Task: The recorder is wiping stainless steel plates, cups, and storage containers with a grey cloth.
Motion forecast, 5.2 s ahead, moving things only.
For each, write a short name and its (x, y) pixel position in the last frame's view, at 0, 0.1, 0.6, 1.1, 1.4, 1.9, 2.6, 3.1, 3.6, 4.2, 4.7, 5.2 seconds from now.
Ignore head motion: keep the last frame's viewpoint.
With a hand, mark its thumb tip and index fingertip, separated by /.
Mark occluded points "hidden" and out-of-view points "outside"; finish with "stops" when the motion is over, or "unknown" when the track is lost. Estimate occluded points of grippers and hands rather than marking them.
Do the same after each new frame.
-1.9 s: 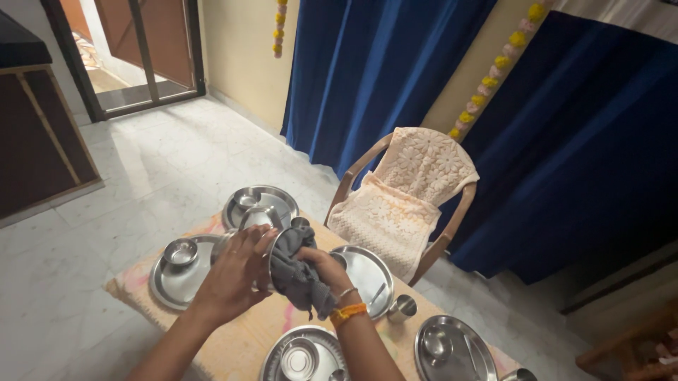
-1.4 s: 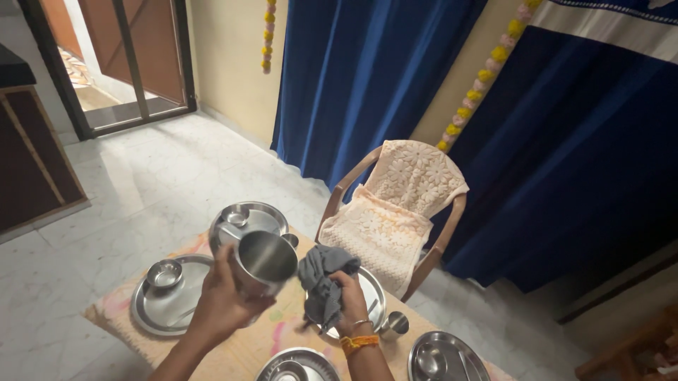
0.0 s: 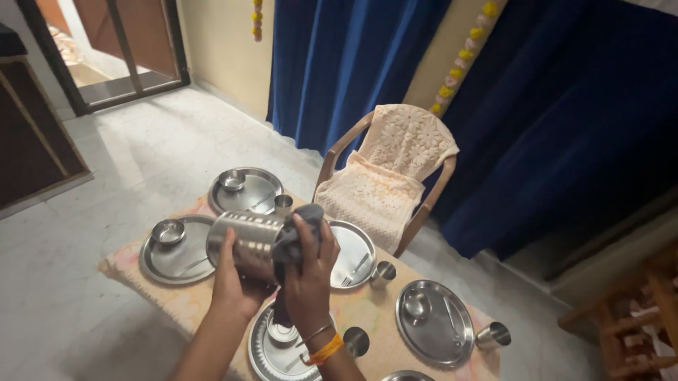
stainless steel jug with handle: (248, 242) (246, 255) (272, 270) (347, 307) (359, 343) outside outside (518, 347) (479, 326) (496, 284) (493, 287) (520, 269)
grey cloth: (295, 238) (300, 250) (329, 267) (425, 315) (456, 340) outside (601, 377) (602, 317) (582, 289) (525, 259) (533, 248) (494, 234)
left hand: (227, 231)/(261, 228) (223, 242)/(257, 241) (246, 263)/(279, 251) (306, 317)/(338, 306) (335, 355)/(359, 333) outside outside (523, 373)/(502, 332) (480, 330)/(464, 312) (511, 272)/(483, 300) (503, 272)/(484, 302) (525, 252)/(517, 298)
right hand: (287, 257)/(292, 220) (291, 265)/(302, 228) (314, 298)/(316, 262) (426, 329)/(428, 291) (460, 375)/(454, 342) outside outside/(604, 360) (598, 316)/(605, 301) (583, 298)/(584, 282) (526, 259)/(522, 247) (533, 251)/(536, 245) (492, 226)/(479, 218)

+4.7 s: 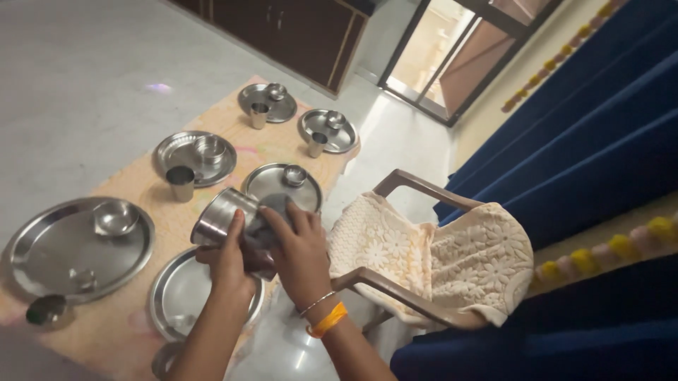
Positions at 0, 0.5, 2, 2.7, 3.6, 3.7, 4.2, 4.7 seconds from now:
stainless steel jug with handle: (231, 224) (250, 237) (323, 208) (322, 178) (245, 164) (248, 157) (268, 111) (268, 116)
grey cloth: (270, 217) (307, 225) (350, 225) (353, 172) (298, 169) (298, 165) (307, 142) (302, 148)
left hand: (242, 213)/(218, 233) (278, 243)/(202, 216) (337, 240)/(345, 186) (339, 209)/(294, 157) (216, 151)/(227, 165) (223, 143)/(229, 156) (273, 112)/(241, 116) (282, 134)/(262, 127)
right hand: (278, 246)/(268, 205) (311, 207)/(314, 183) (335, 196)/(317, 195) (357, 167)/(364, 141) (302, 159)/(313, 145) (303, 155)/(313, 141) (309, 133)/(317, 123) (306, 140)/(313, 130)

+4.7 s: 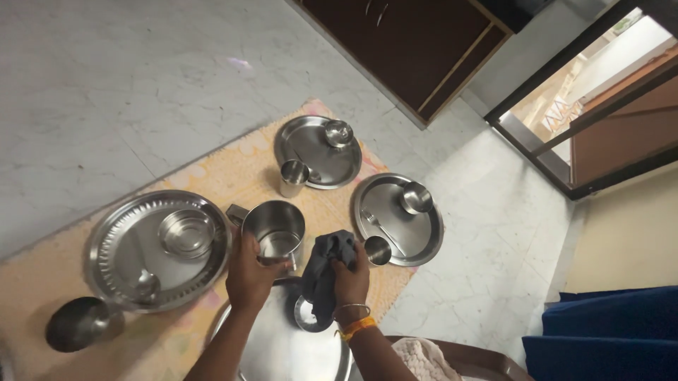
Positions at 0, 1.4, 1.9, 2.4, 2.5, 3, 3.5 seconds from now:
stainless steel jug with handle: (273, 235) (288, 237) stops
grey cloth: (324, 270) (303, 308) outside outside outside outside (251, 378)
left hand: (290, 264)/(258, 250) (278, 290)/(260, 269) outside/(281, 358) outside outside outside outside/(238, 372)
right hand: (334, 261)/(352, 241) (311, 300)/(328, 275) outside/(327, 360) outside outside outside outside/(273, 363)

